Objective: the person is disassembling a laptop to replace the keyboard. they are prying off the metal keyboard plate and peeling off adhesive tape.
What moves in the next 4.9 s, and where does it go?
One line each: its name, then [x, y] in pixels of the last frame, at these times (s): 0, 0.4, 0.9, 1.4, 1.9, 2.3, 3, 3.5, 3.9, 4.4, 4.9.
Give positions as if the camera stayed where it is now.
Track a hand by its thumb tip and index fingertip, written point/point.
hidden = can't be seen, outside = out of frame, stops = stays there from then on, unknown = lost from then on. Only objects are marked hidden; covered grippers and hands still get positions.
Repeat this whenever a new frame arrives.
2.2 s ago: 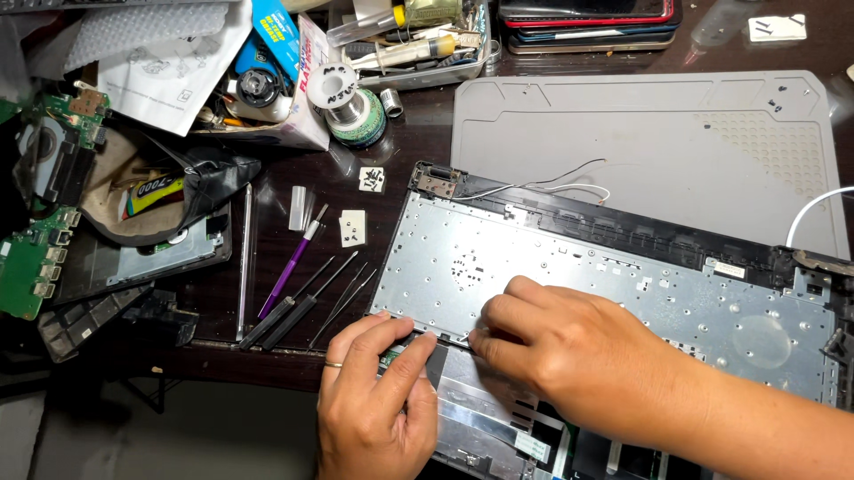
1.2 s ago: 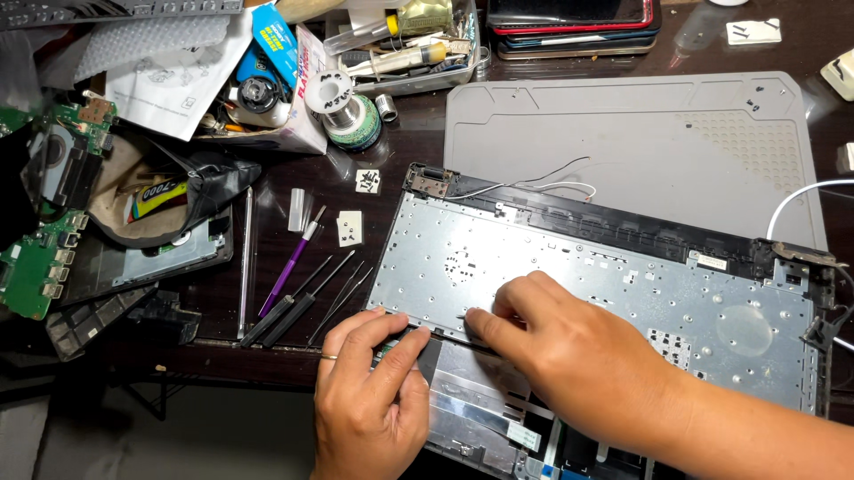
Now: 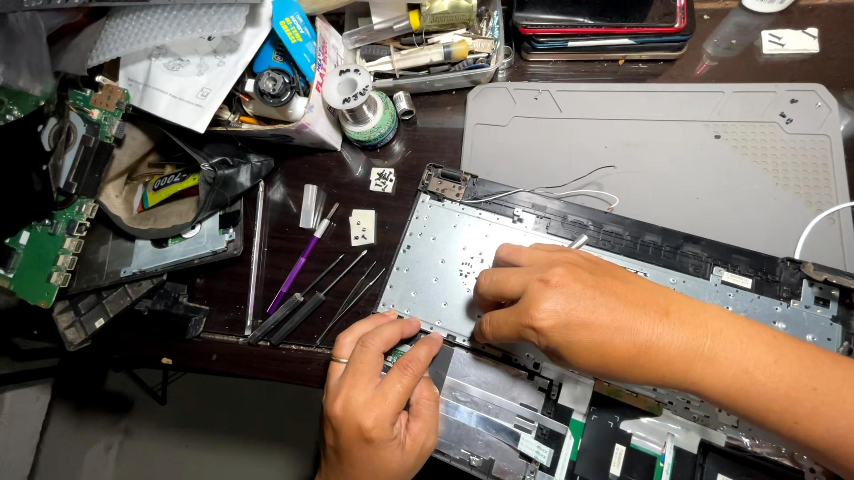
metal tweezers: [574, 245] [553, 241] [510, 288] [470, 332] [464, 330] [462, 331] hidden hidden hidden [441, 325] [447, 327]
left hand: [402, 366]/[437, 340] [404, 366]/[439, 340] [415, 357]/[429, 336] [415, 360]/[424, 342] [415, 359]/[424, 344] [412, 356]/[414, 336] [407, 355]/[413, 337] [409, 353]/[410, 331] [385, 351]/[388, 317] stops
right hand: [508, 326]/[492, 342] [481, 332]/[491, 338] [533, 330]/[502, 330] [491, 321]/[484, 337] [467, 318]/[473, 334] [478, 306]/[479, 331] [504, 306]/[500, 336] [520, 305]/[497, 322] [469, 316]/[466, 328] [483, 349]/[496, 355] [476, 326]/[477, 343]

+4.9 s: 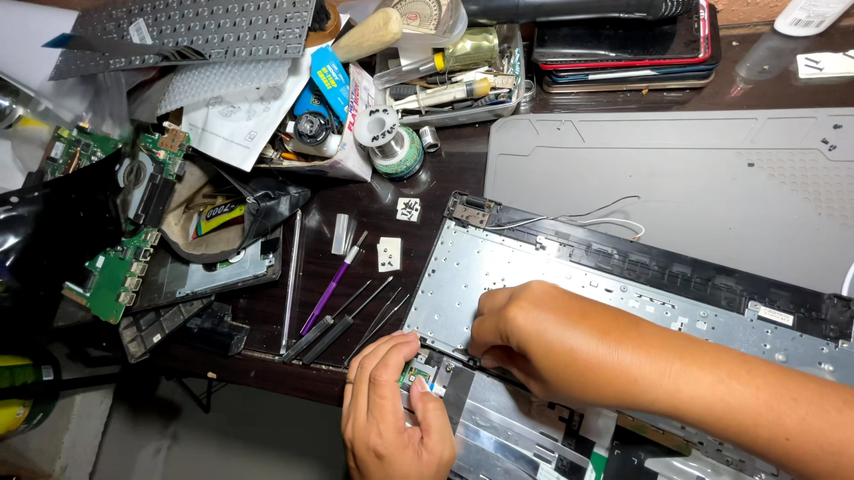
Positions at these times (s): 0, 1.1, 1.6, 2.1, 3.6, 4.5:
right hand: [497, 355]/[499, 373] [525, 380]/[516, 377] [509, 387]/[501, 378] [503, 382]/[480, 352] [519, 360]/[482, 355] [523, 337]/[470, 339]

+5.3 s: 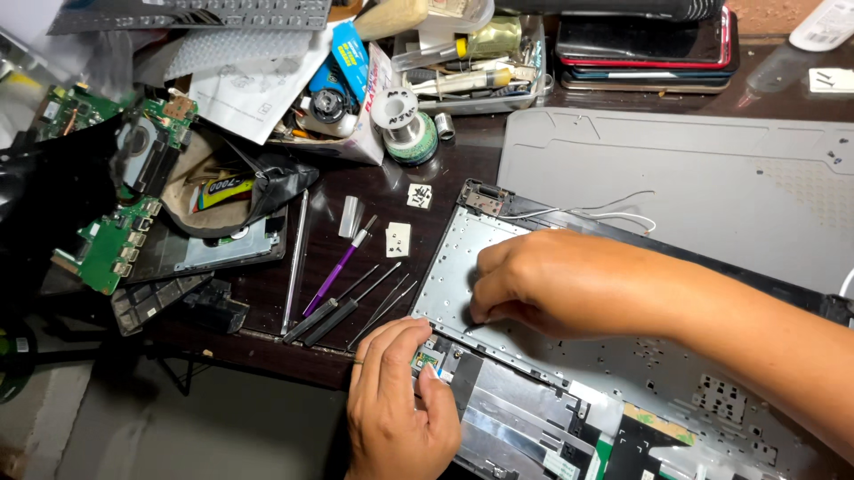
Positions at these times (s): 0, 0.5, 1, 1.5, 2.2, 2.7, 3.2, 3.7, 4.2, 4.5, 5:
metal tweezers: [471, 328] [468, 330] [466, 331] hidden hidden [467, 316] [462, 315] [447, 322] [447, 323] [450, 322] [454, 320]
left hand: [418, 366]/[425, 328] [418, 367]/[426, 326] [418, 367]/[426, 326] [414, 367]/[425, 328] [417, 366]/[427, 327] [417, 364]/[425, 326] [414, 371]/[413, 322] [396, 353]/[399, 308] stops
right hand: [487, 320]/[482, 330] [484, 320]/[473, 336] [487, 316]/[470, 332] [484, 320]/[475, 341] [502, 334]/[490, 334] [485, 312]/[469, 321] [484, 315]/[470, 323] [506, 367]/[491, 348] [495, 336]/[490, 347] [495, 336]/[495, 342] [503, 343]/[487, 341]

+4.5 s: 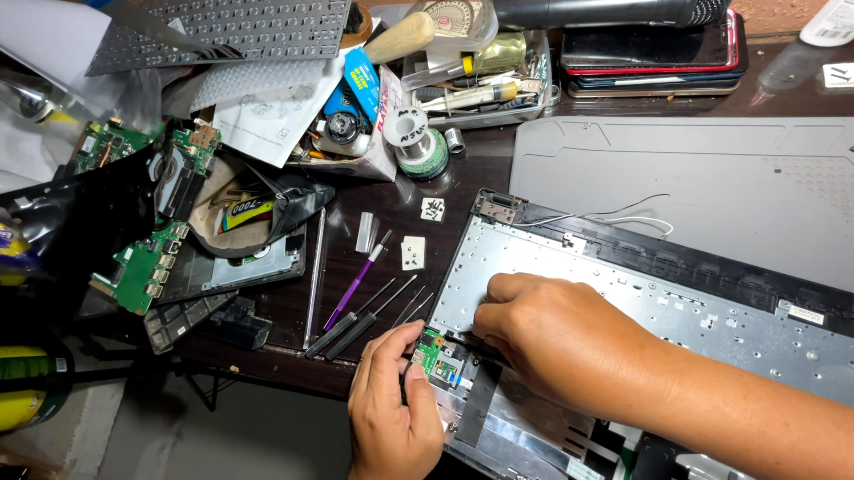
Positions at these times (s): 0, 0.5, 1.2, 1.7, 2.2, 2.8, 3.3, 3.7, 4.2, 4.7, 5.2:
right hand: [513, 348]/[513, 354] [522, 354]/[505, 352] [518, 387]/[508, 370] [528, 391]/[502, 365] [511, 369]/[490, 343] [510, 376]/[489, 345] [519, 379]/[488, 343] [511, 363]/[490, 343] [531, 380]/[488, 334] [516, 376]/[490, 360] [521, 383]/[489, 361]

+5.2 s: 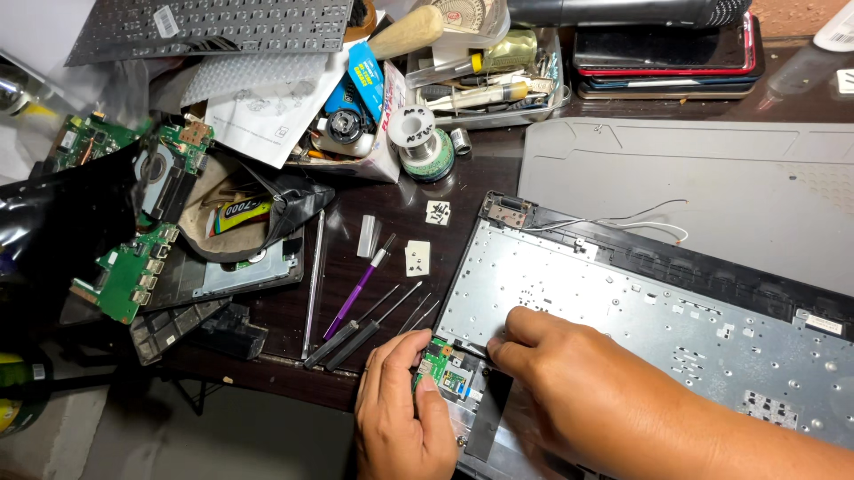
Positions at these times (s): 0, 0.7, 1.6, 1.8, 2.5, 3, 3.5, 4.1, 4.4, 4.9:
metal tweezers: [480, 349] [479, 341] [472, 338] [470, 339] [471, 334] hidden hidden hidden hidden hidden
left hand: [423, 380]/[425, 332] [422, 382]/[426, 332] [422, 377]/[427, 331] [422, 378]/[426, 331] [421, 381]/[426, 332] [451, 379]/[445, 314] [452, 379]/[443, 318] [451, 383]/[432, 314] stops
right hand: [532, 392]/[498, 368] [526, 351]/[510, 349] [504, 334]/[491, 345] [503, 328]/[500, 339] [505, 314]/[480, 337] [569, 312]/[552, 298] [588, 352]/[488, 306] [569, 283]/[490, 244] [534, 323]/[481, 278] [625, 384]/[530, 323]

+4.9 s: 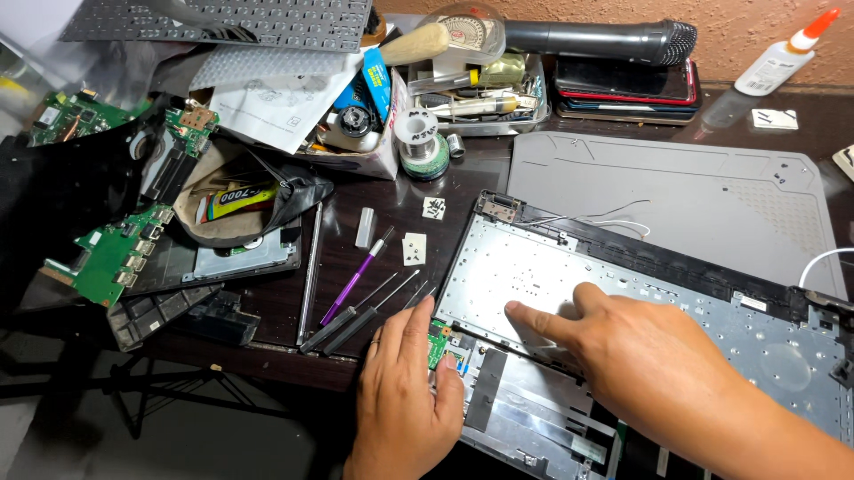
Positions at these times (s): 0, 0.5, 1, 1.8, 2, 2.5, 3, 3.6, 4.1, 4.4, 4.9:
left hand: [446, 362]/[427, 298] [441, 363]/[429, 299] [436, 359]/[426, 299] [423, 353]/[418, 296] [421, 355]/[416, 295] [415, 352]/[410, 297] [396, 347]/[389, 293] [413, 347]/[409, 298] [402, 341]/[399, 297] [399, 338]/[399, 300] [411, 341]/[409, 303]
right hand: [598, 363]/[515, 311] [673, 416]/[588, 345] [692, 432]/[616, 364] outside/[710, 413] outside/[735, 424] outside/[782, 449] outside/[815, 468] outside/[817, 460] outside/[847, 467] outside/[817, 468] outside/[812, 470]

